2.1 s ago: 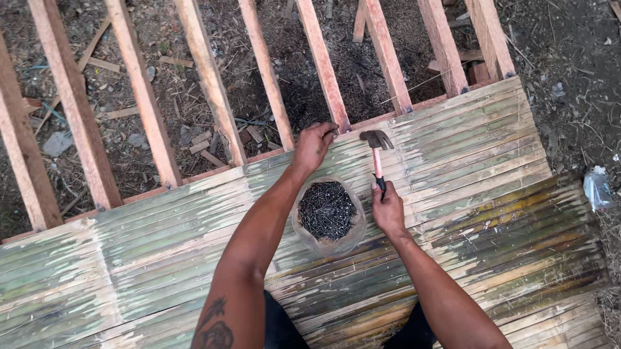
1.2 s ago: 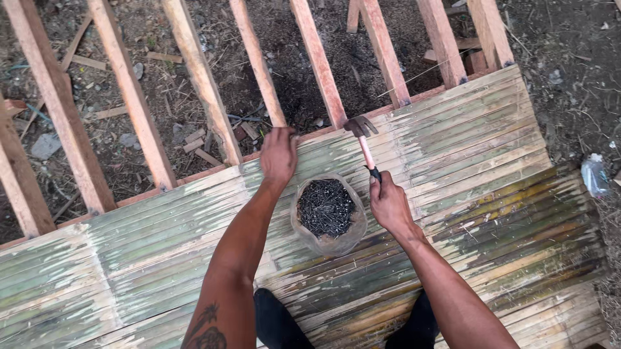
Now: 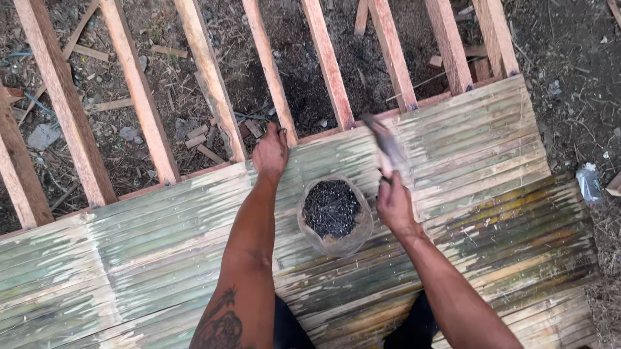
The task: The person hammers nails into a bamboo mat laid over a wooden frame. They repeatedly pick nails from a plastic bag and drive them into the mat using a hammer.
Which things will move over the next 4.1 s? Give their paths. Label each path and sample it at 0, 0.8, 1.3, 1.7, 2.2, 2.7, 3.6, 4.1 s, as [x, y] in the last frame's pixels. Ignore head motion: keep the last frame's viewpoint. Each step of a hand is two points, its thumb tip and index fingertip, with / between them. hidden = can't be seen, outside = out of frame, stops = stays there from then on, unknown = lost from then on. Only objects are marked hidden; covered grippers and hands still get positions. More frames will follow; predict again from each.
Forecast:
claw hammer with pink and black handle: [385, 150] [372, 146] [371, 143] [361, 137] [367, 134] [376, 153] [358, 133] [361, 134]
clear plastic bag of nails: [334, 214] [334, 214] [334, 214] [334, 214] [334, 214] [334, 214] [334, 214] [353, 207]
small metal nail: hidden hidden [362, 172] [324, 134] [322, 137] hidden hidden hidden
left hand: [282, 131]/[275, 133] [353, 201]/[350, 204] [359, 173]/[362, 168] [326, 139]/[320, 134] [323, 141]/[319, 137] [305, 141]/[304, 137] [366, 219]/[365, 211] [342, 206]/[338, 202]
right hand: [385, 182]/[387, 174] [380, 173]/[382, 175] [383, 169]/[388, 172] [383, 161]/[388, 162] [382, 153]/[382, 146] [388, 168]/[388, 159] [383, 152]/[389, 155] [378, 154]/[383, 155]

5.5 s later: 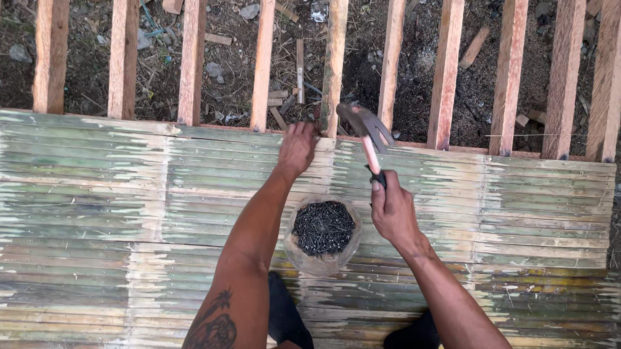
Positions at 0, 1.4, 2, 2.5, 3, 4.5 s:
claw hammer with pink and black handle: [370, 149] [363, 150] [349, 149] [326, 146] [304, 142] [324, 144]
left hand: [320, 141]/[316, 136] [351, 223]/[352, 224] [351, 233]/[356, 226] [278, 128]/[277, 123] [287, 136]/[288, 131] [300, 158]/[303, 153]
right hand: [376, 185]/[378, 180] [369, 176]/[373, 179] [358, 174]/[365, 176] [334, 172]/[340, 173] [325, 168]/[331, 170] [335, 165]/[342, 167]

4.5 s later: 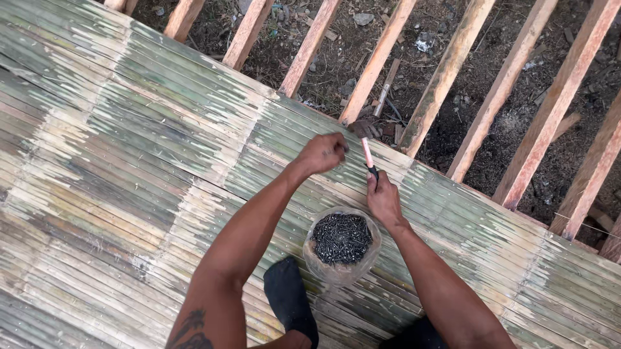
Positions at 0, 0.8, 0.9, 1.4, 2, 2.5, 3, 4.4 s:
claw hammer with pink and black handle: [367, 149] [370, 151] [365, 154] [353, 145] [320, 115] [311, 116] [331, 96] [289, 161]
clear plastic bag of nails: [342, 244] [340, 226] [333, 218] [270, 240] stops
left hand: [340, 155]/[344, 151] [343, 209]/[343, 204] [330, 207]/[328, 200] [334, 160]/[340, 155] [297, 112]/[296, 109] [287, 126]/[280, 101] [287, 133]/[282, 103] [273, 233]/[276, 227]
right hand: [371, 173]/[375, 176] [370, 178]/[375, 183] [365, 179]/[371, 185] [360, 170]/[368, 174] [329, 140]/[332, 137] [327, 146]/[329, 153] [343, 136]/[341, 140] [297, 185]/[305, 186]

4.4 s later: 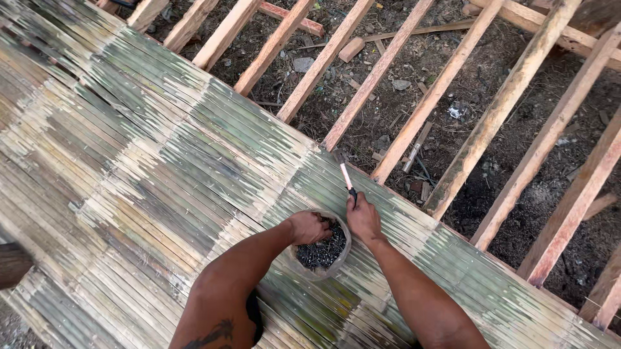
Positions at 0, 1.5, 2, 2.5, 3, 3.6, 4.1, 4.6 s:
claw hammer with pink and black handle: [345, 174] [319, 126] [300, 124] [311, 116] [328, 112] [323, 139] [328, 149] [329, 148]
left hand: [319, 239]/[322, 234] [306, 123]/[306, 119] [302, 135]/[293, 116] [297, 135]/[291, 113] [292, 134]/[287, 112] [290, 130]/[287, 109] [325, 233]/[324, 233] [317, 233]/[322, 224]
right hand: [350, 197]/[356, 200] [324, 147]/[329, 146] [314, 146]/[322, 146] [322, 138]/[324, 144] [332, 143]/[334, 146] [333, 159]/[338, 165] [332, 167]/[340, 172] [333, 168]/[340, 171]

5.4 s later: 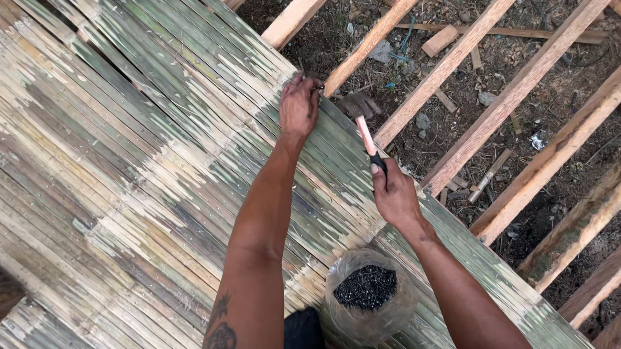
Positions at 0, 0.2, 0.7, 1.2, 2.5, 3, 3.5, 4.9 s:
claw hammer with pink and black handle: [365, 132] [362, 105] [345, 108] [355, 91] [346, 135] [159, 92] [127, 109] [129, 64]
clear plastic bag of nails: [368, 295] [368, 295] [368, 295] [368, 295] [359, 269] [202, 192] [98, 188] outside
left hand: [317, 91]/[319, 87] [319, 91]/[320, 87] [318, 98]/[321, 91] [305, 109]/[316, 78] [354, 240]/[364, 231] [180, 179]/[177, 163] [79, 191]/[80, 174] [59, 87]/[77, 80]
right hand: [375, 168]/[379, 170] [372, 146]/[372, 143] [359, 137]/[358, 142] [366, 131]/[364, 136] [368, 170]/[372, 169] [192, 117]/[221, 117] [151, 110]/[157, 104] [139, 80]/[156, 81]

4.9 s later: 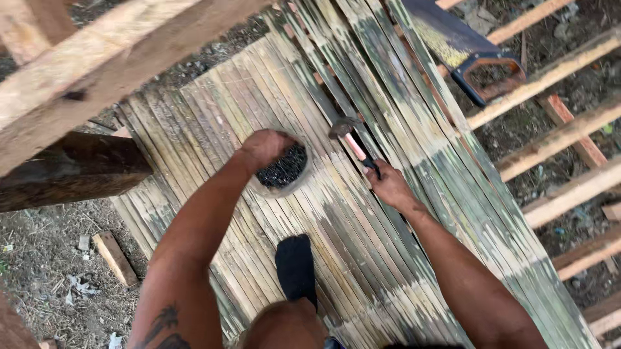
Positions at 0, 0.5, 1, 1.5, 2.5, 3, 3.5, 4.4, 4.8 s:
claw hammer with pink and black handle: [354, 146] [412, 179] [454, 204] [487, 242] [477, 286] [459, 286] [464, 278] [400, 197] [410, 210]
small metal nail: hidden [357, 168] [425, 222] [438, 244] hidden hidden hidden hidden hidden
left hand: [279, 149]/[292, 142] [352, 166]/[353, 164] [426, 216]/[429, 212] [433, 253]/[436, 247] [418, 260]/[419, 240] [416, 263]/[417, 237] [410, 260]/[419, 236] [293, 133]/[288, 125] [297, 135]/[285, 123]
right hand: [366, 169]/[372, 166] [421, 209]/[426, 209] [456, 231]/[457, 225] [497, 277]/[499, 268] [481, 315]/[486, 310] [475, 309]/[473, 306] [481, 310]/[481, 305] [403, 225]/[408, 219] [409, 235]/[414, 234]

